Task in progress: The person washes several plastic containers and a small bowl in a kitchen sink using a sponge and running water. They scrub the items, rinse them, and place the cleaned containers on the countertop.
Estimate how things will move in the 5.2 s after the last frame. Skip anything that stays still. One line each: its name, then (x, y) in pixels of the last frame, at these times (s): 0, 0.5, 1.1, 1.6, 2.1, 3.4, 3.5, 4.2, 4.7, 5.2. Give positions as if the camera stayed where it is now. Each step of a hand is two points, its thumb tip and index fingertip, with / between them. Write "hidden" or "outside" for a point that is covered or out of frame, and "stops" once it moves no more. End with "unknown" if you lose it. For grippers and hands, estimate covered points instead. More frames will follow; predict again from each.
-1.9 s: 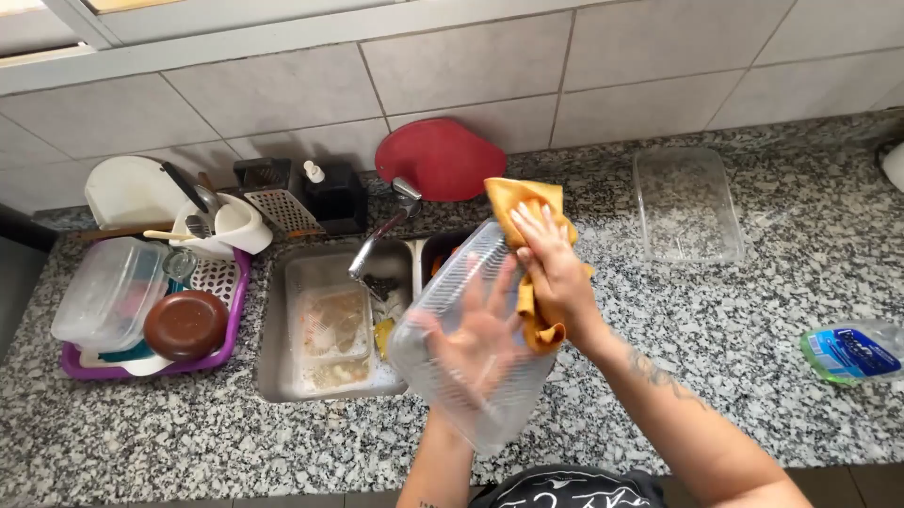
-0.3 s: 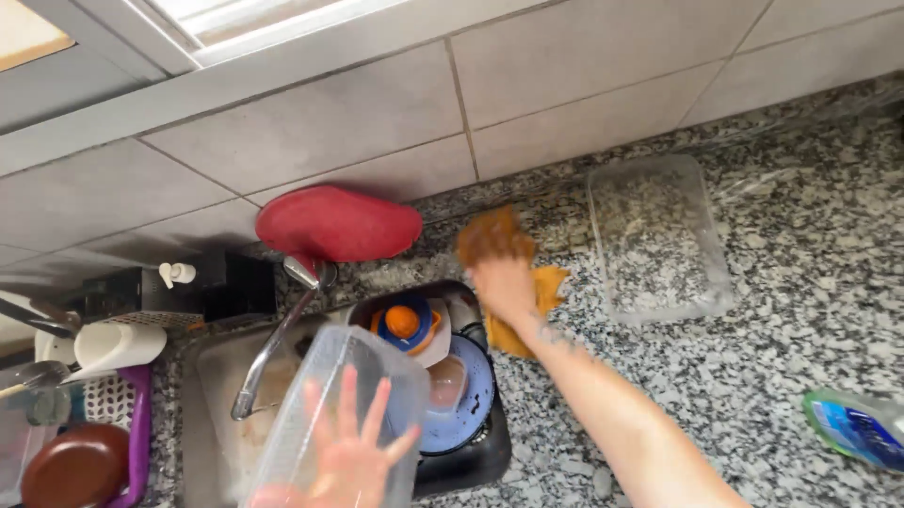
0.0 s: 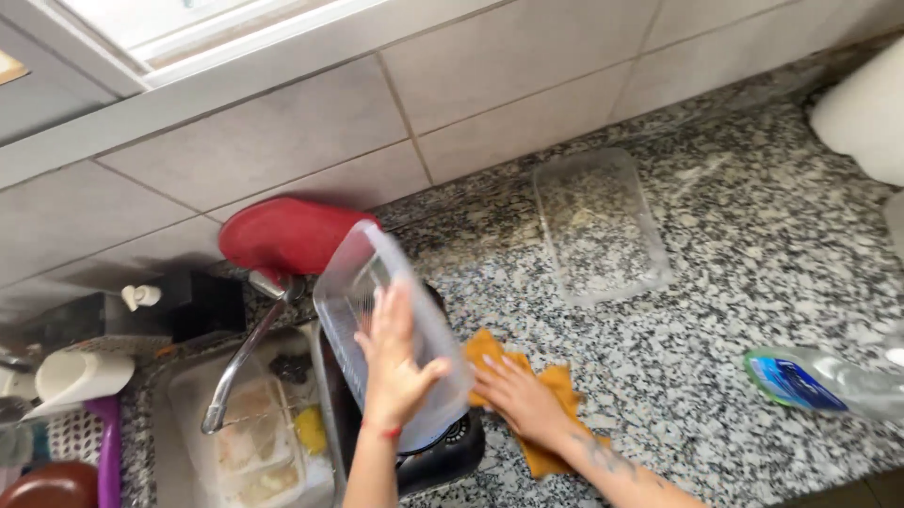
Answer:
clear ribbed plastic container: (388, 332) (492, 259) (496, 252) stops
orange cloth: (530, 399) (640, 433) (651, 335) (573, 413) (528, 432) (541, 455) stops
clear ribbed plastic container: (240, 430) (240, 430) (240, 430) (231, 428) (257, 406) (162, 453) (155, 463) (280, 422) (284, 405) (281, 397)
yellow sponge: (311, 429) (311, 429) (311, 429) (311, 429) (311, 429) (306, 435) (318, 430) (258, 410) (260, 432) (279, 406)
left hand: (447, 366)/(409, 287) (540, 270)/(527, 229) (509, 350)/(530, 327) (267, 483)/(269, 468) (240, 471)/(244, 474) outside outside (159, 497)/(156, 461) (163, 458)/(161, 438) (165, 445)/(170, 426)
right hand: (489, 401)/(467, 380) (652, 436)/(635, 404) (629, 317)/(638, 288) (516, 452)/(516, 423) (407, 470)/(414, 451) (296, 432)/(299, 415) (309, 447)/(309, 424) (257, 432)/(246, 399) (254, 456)/(243, 429) (271, 426)/(261, 405)

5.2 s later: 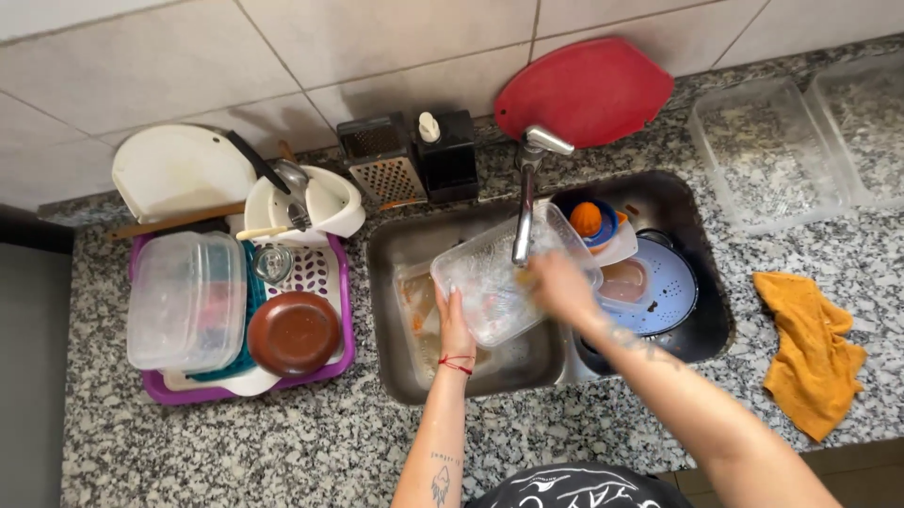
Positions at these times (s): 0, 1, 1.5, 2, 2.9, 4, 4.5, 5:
clear ribbed plastic container: (511, 275) (428, 281) (523, 315) (508, 290) (490, 344) (450, 320) (545, 291) (536, 308)
yellow sponge: (527, 279) (512, 303) hidden hidden (520, 302) (533, 309) (522, 309) (522, 309)
left hand: (454, 289)/(436, 278) (372, 311)/(337, 290) (480, 344)/(465, 329) (424, 322)/(439, 281) (491, 419)/(485, 409) (385, 333)/(389, 337) (495, 275)/(477, 254) (535, 276)/(514, 247)
right hand: (534, 293)/(526, 271) (505, 270)/(506, 260) (589, 309)/(579, 285) (571, 303)/(567, 279) (502, 291)/(532, 296) (522, 274)/(510, 270) (582, 266)/(590, 254) (574, 265)/(585, 280)

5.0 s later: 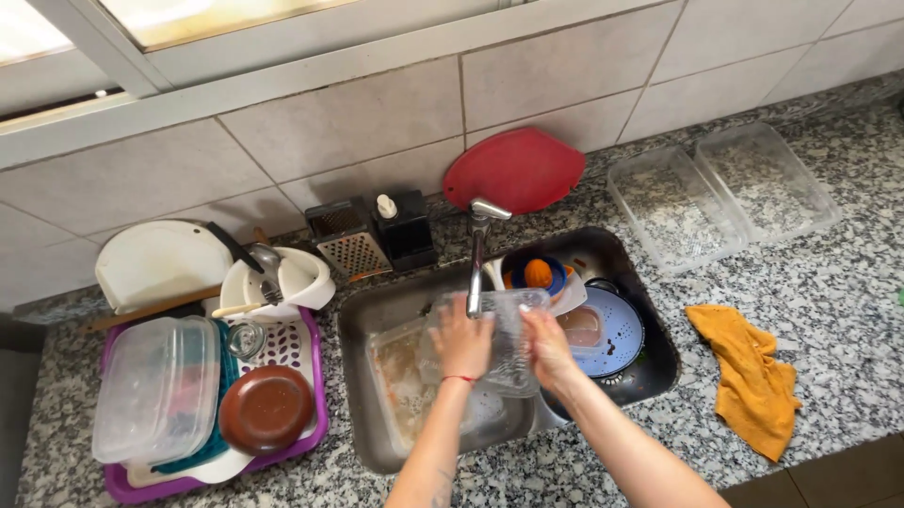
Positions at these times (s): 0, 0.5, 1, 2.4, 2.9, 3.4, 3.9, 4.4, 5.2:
clear ribbed plastic container: (492, 343) (470, 338) (401, 328) (426, 329) (464, 369) (448, 365) (525, 334) (453, 316) (490, 325)
left hand: (487, 314)/(468, 292) (412, 320)/(408, 320) (350, 373)/(354, 360) (422, 374)/(377, 330) (394, 387)/(411, 390) (379, 368)/(370, 362) (486, 386)/(464, 348) (408, 375)/(389, 322) (457, 381)/(438, 352)
right hand: (518, 300)/(529, 313) (523, 314)/(528, 312) (469, 311)/(464, 287) (465, 309)/(477, 319) (527, 339)/(524, 324) (534, 355)/(523, 342) (580, 346)/(572, 317) (513, 340)/(508, 314) (558, 334)/(553, 300)

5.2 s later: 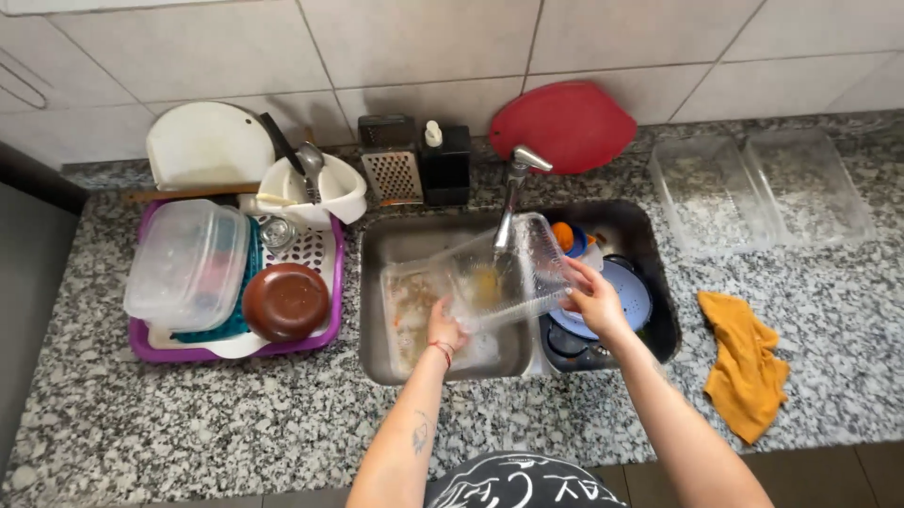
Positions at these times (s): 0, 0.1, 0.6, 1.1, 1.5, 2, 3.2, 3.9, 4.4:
clear ribbed plastic container: (501, 274) (508, 265) (445, 274) (531, 285) (600, 256) (632, 273) (776, 181) stops
clear ribbed plastic container: (417, 310) (417, 310) (417, 310) (417, 310) (439, 306) (451, 297) (509, 258) (523, 248) (445, 228)
left hand: (457, 324)/(444, 294) (452, 309)/(443, 283) (388, 295)/(375, 277) (471, 332)/(462, 310) (453, 353)/(454, 342) (429, 371)/(434, 371) (444, 299)/(442, 298) (435, 261)/(431, 243) (377, 284)/(370, 265)
right hand: (567, 291)/(569, 258) (570, 295)/(575, 263) (515, 292)/(512, 277) (599, 290)/(598, 260) (636, 318)/(635, 273) (694, 350)/(697, 314) (487, 243)/(490, 245) (561, 285)/(556, 267) (485, 244)/(483, 244)

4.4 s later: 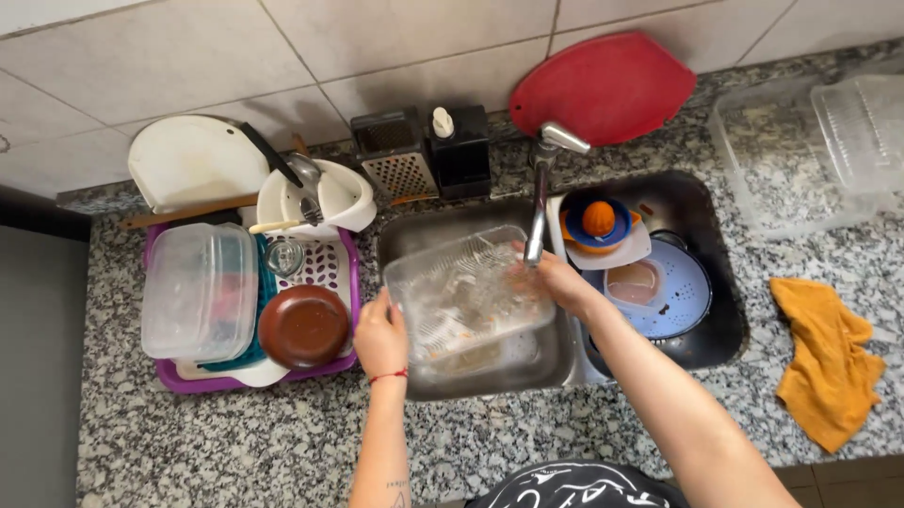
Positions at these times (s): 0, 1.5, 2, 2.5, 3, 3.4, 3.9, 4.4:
clear ribbed plastic container: (469, 292) (499, 375) (527, 334) (424, 291) (493, 268) (548, 264) (510, 240) (534, 253)
yellow sponge: (522, 287) (522, 287) (522, 287) (509, 272) (577, 233) (556, 245) (537, 270) (517, 296)
left hand: (398, 308)/(388, 288) (499, 320)/(507, 309) (450, 315)/(412, 295) (381, 326)/(364, 299) (441, 317)/(437, 289) (486, 280)/(484, 269) (480, 275)/(479, 262) (474, 267)/(469, 259)
right hand: (515, 252)/(512, 247) (515, 304)/(526, 273) (581, 294)/(572, 265) (520, 292)/(507, 272) (582, 255)/(578, 230) (562, 261)/(552, 242) (543, 246)/(539, 230) (541, 304)/(531, 292)

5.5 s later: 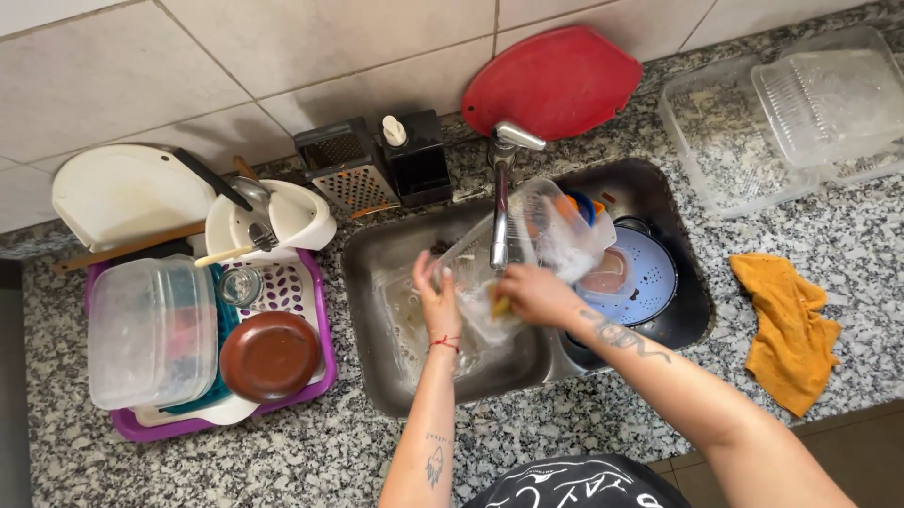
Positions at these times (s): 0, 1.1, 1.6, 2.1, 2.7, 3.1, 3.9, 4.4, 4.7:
clear ribbed plastic container: (520, 261) (451, 311) (459, 306) (458, 308) (439, 313) (405, 317) (493, 293) (494, 323) (502, 318)
yellow sponge: (501, 301) hidden (451, 276) (433, 303) (470, 313) (491, 319) (500, 369) stops
left hand: (446, 274)/(430, 256) (380, 312)/(419, 294) (445, 275)/(466, 261) (441, 287)/(429, 275) (408, 277)/(457, 246) (372, 282)/(412, 251) (522, 275)/(512, 255) (513, 277)/(511, 246) (429, 292)/(424, 291)
right hand: (508, 307)/(500, 303) (471, 302)/(459, 276) (480, 283)/(489, 268) (471, 283)/(475, 273) (482, 270)/(482, 270) (478, 313)/(487, 313) (519, 274)/(534, 290) (521, 296)/(542, 306) (548, 305)/(559, 294)

